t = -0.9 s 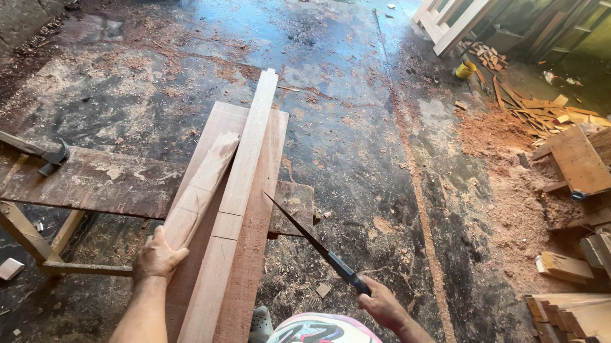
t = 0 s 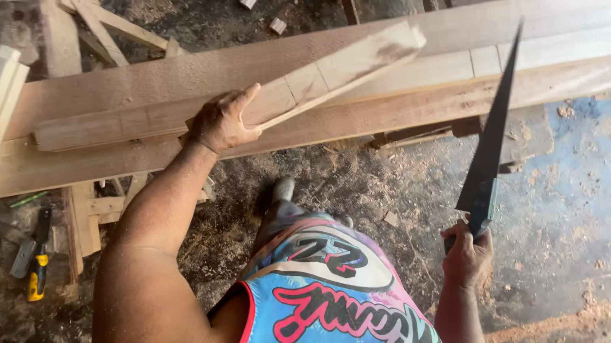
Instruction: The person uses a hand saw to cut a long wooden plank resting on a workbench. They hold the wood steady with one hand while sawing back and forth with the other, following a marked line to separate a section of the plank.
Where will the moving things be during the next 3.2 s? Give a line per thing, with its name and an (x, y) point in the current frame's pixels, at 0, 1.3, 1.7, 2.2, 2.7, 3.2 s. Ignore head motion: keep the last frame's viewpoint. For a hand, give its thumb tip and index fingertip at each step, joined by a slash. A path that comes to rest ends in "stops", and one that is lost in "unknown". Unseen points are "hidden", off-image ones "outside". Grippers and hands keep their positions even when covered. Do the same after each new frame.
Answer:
hand saw with dark handle: (489, 152) (331, 145) (329, 130) (334, 100) (335, 138) (333, 118)
short pale wooden plank with pencil marks: (305, 85) (324, 90) (331, 85) (336, 84) (334, 87) (332, 82)
left hand: (257, 131)/(256, 84) (292, 88)/(293, 93) (299, 90)/(299, 94) (305, 81)/(304, 80) (302, 85)/(297, 73) (302, 77)/(300, 68)
right hand: (462, 224)/(465, 217) (347, 211)/(353, 204) (343, 182)/(347, 185) (350, 152)/(355, 152) (346, 201)/(349, 201) (348, 173)/(351, 176)

